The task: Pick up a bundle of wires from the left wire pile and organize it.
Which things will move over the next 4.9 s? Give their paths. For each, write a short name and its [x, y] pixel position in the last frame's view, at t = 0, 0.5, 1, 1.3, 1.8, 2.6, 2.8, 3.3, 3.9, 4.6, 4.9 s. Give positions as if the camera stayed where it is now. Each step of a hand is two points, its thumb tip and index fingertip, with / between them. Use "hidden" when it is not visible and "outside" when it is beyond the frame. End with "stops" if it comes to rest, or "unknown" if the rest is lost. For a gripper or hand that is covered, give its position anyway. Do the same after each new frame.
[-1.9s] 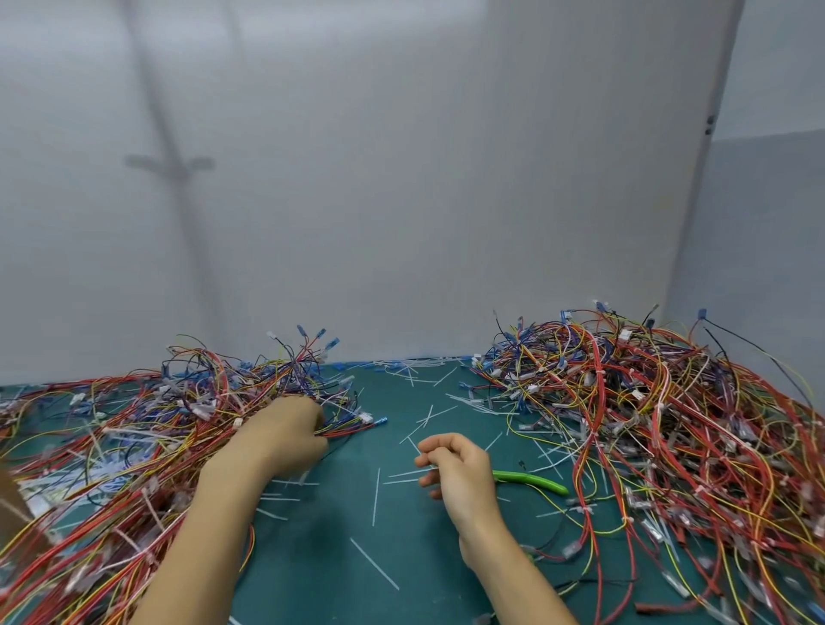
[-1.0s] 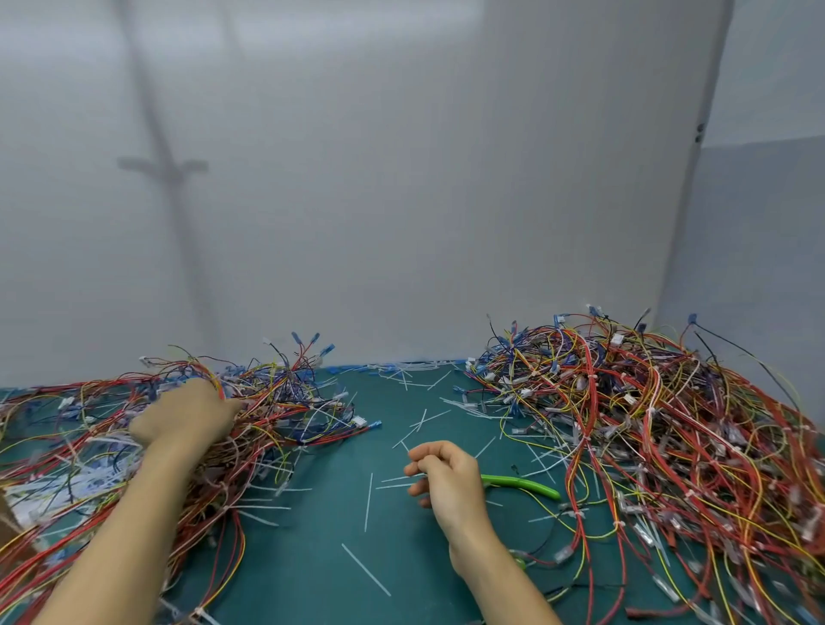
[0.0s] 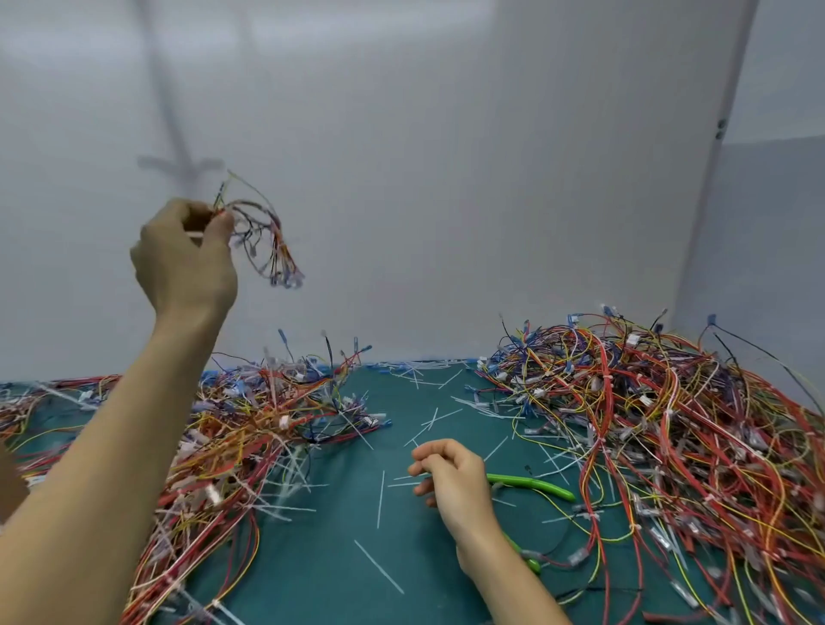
red, yellow and black wire bundle: [213, 258] [339, 380] [394, 461] [416, 461] [427, 456] [425, 491] [415, 534] [452, 527] [465, 483] [469, 506] [477, 492]
left hand: [224, 205]/[222, 213] [385, 329]/[376, 332] [372, 408]/[376, 414] [322, 490]/[349, 451] [283, 451]/[308, 415] [278, 493]/[290, 489] [295, 451]/[308, 444] [276, 448]/[299, 450] [287, 466]/[316, 444] [330, 449]/[325, 453] [308, 432]/[330, 425]
right hand: [430, 466]/[412, 460] [421, 409]/[395, 408] [442, 412]/[423, 418] [466, 392]/[451, 404] [489, 386]/[469, 403] [450, 446]/[487, 402] [351, 516]/[327, 469] [321, 525]/[314, 537] [400, 438]/[395, 465] [366, 489]/[356, 511] [397, 460]/[396, 485]

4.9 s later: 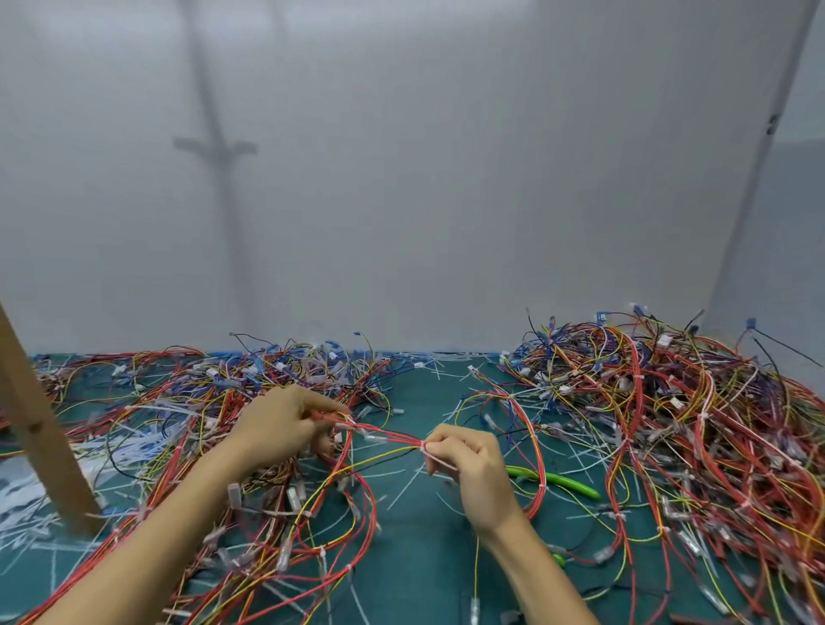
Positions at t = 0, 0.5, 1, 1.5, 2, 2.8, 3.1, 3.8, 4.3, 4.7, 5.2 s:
red, yellow and black wire bundle: [503, 483] [504, 480] [498, 467] [499, 470] [497, 472] [488, 439] [500, 441] [487, 457] [470, 481] [449, 494] [447, 517]
left hand: [335, 415]/[356, 410] [346, 422]/[355, 417] [362, 446]/[360, 436] [380, 475]/[385, 470] [384, 452]/[381, 460] [421, 441]/[421, 430] [396, 487]/[393, 442] [297, 442]/[308, 443] [450, 415]/[464, 430] [406, 421]/[422, 429] [375, 412]/[366, 369]
right hand: [425, 446]/[424, 471] [428, 447]/[429, 470] [446, 430]/[443, 451] [453, 430]/[453, 452] [441, 442]/[448, 463] [486, 394]/[463, 384] [502, 395]/[480, 379] [483, 402]/[467, 388] [448, 415]/[432, 418] [482, 413]/[475, 387] [484, 427]/[494, 437]

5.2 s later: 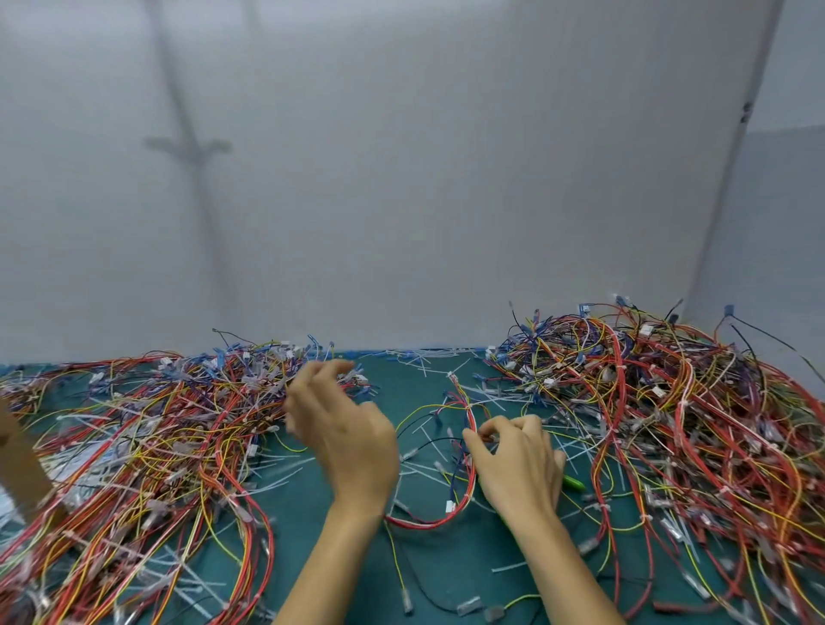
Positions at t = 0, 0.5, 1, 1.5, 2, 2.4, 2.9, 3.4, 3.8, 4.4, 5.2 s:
red, yellow and black wire bundle: [432, 515] [445, 506] [433, 492] [436, 479] [477, 450] [471, 444] [447, 395] [484, 394] [492, 389] [455, 401] [430, 421]
left hand: [357, 413]/[346, 369] [457, 392]/[460, 401] [423, 383]/[438, 378] [438, 398]/[436, 362] [442, 489]/[431, 473] [435, 466]/[434, 451] [411, 404]/[414, 407] [456, 415]/[457, 380] [428, 403]/[429, 459] [390, 380]/[411, 387] [419, 428]/[455, 415]
right hand: [469, 423]/[479, 432] [458, 409]/[454, 397] [445, 418]/[452, 411] [445, 413]/[445, 396] [501, 386]/[509, 364] [488, 393]/[490, 356] [483, 405]/[472, 386] [469, 397]/[454, 396] [498, 388]/[480, 379] [446, 415]/[428, 404] [506, 398]/[486, 418]

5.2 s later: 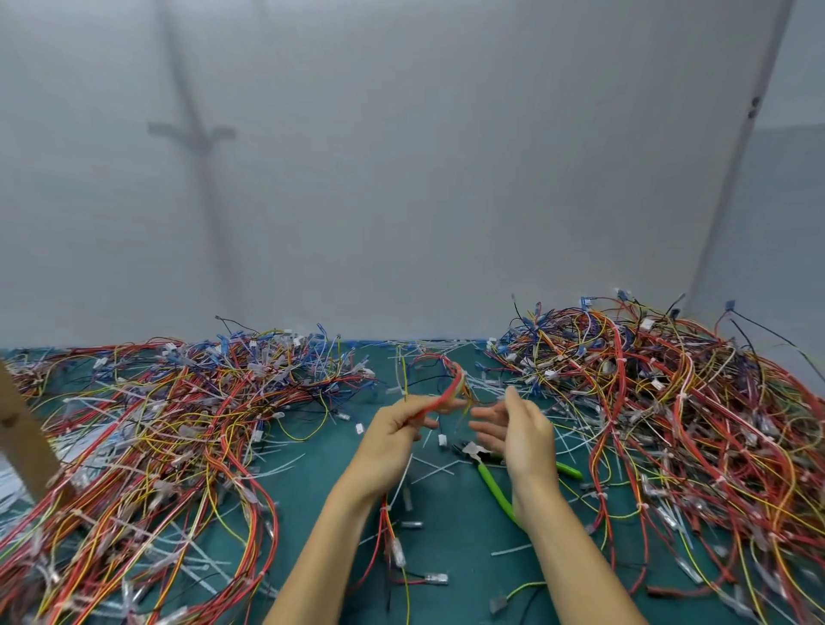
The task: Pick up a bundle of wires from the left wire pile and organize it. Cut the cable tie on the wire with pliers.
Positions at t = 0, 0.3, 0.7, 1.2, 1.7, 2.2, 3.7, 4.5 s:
red, yellow and black wire bundle: [432, 408] [453, 453] [442, 466] [432, 466] [427, 470] [453, 475] [458, 469] [445, 470]
green-handled cutting pliers: [505, 479] [505, 479] [505, 479] [505, 479] [505, 479] [505, 479] [488, 413] [451, 429]
left hand: [420, 416]/[457, 403] [423, 476]/[464, 488] [377, 377]/[390, 401] [369, 405]/[356, 361] [381, 388]/[392, 397] [369, 372]/[384, 374] [407, 381]/[423, 371] [418, 383]/[429, 370]
right hand: [507, 388]/[487, 407] [479, 395]/[460, 408] [451, 417]/[443, 395] [433, 433]/[420, 421] [427, 438]/[415, 430] [526, 426]/[530, 407] [472, 400]/[492, 408] [445, 398]/[441, 441]

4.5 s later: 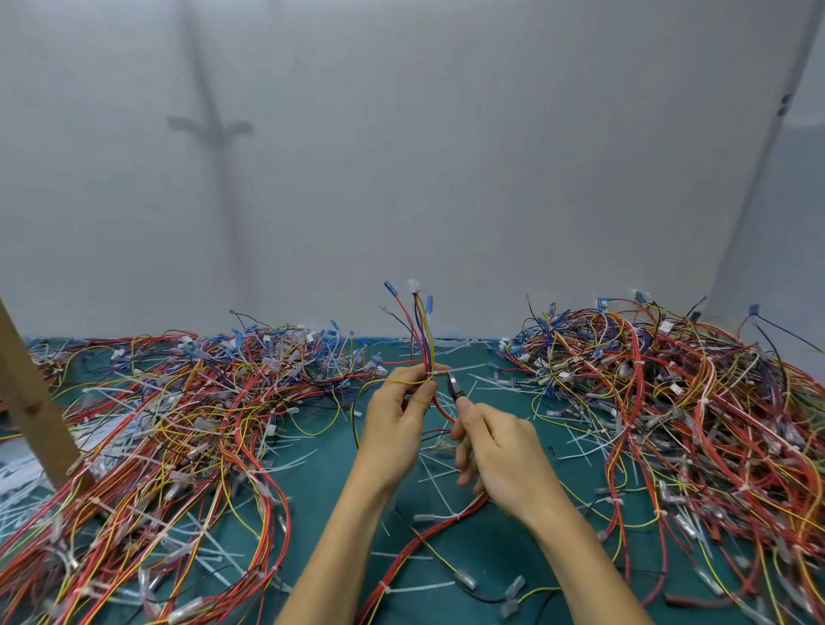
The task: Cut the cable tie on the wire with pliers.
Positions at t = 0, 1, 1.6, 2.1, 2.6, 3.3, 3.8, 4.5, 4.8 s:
green-handled cutting pliers: [473, 429] [472, 431] [474, 452] [504, 422] [500, 422] [483, 432] [456, 426] [467, 433] [477, 445]
right hand: [460, 397]/[454, 440] [458, 396]/[454, 444] [462, 396]/[450, 450] [467, 410]/[475, 423] [454, 409]/[470, 422] [439, 428]/[452, 429] [447, 408]/[450, 435] [457, 401]/[448, 433] [462, 396]/[455, 438]

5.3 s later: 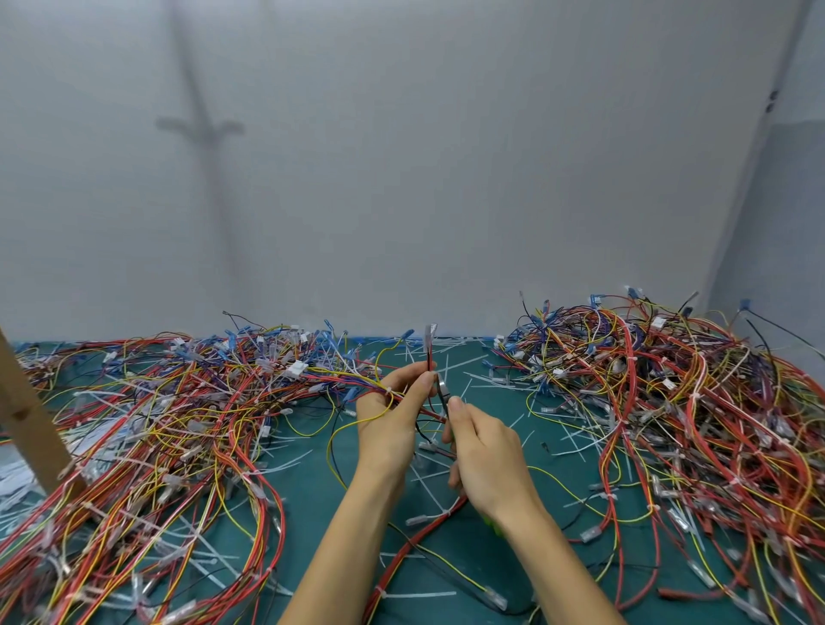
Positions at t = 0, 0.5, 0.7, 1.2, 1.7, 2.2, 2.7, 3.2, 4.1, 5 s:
red, yellow and black wire bundle: [445, 470] [445, 470] [445, 470] [446, 469] [446, 470] [446, 472] [449, 473] [448, 475] [470, 476] [461, 480]
green-handled cutting pliers: [465, 445] [466, 444] [466, 444] [466, 448] [462, 451] [460, 453] [466, 455] [464, 458] [502, 425] [481, 427]
left hand: [431, 377]/[433, 365] [432, 376]/[433, 367] [432, 377]/[434, 368] [432, 378]/[434, 370] [432, 377]/[434, 371] [430, 378]/[434, 371] [436, 381]/[440, 373] [436, 383]/[440, 376] [409, 373]/[422, 397] [425, 386]/[439, 392]
right hand: [455, 395]/[450, 441] [454, 397]/[448, 442] [454, 396]/[448, 441] [455, 394]/[447, 442] [451, 397]/[442, 446] [453, 399]/[439, 444] [459, 395]/[445, 444] [463, 395]/[445, 446] [464, 408]/[481, 427] [448, 400]/[461, 429]

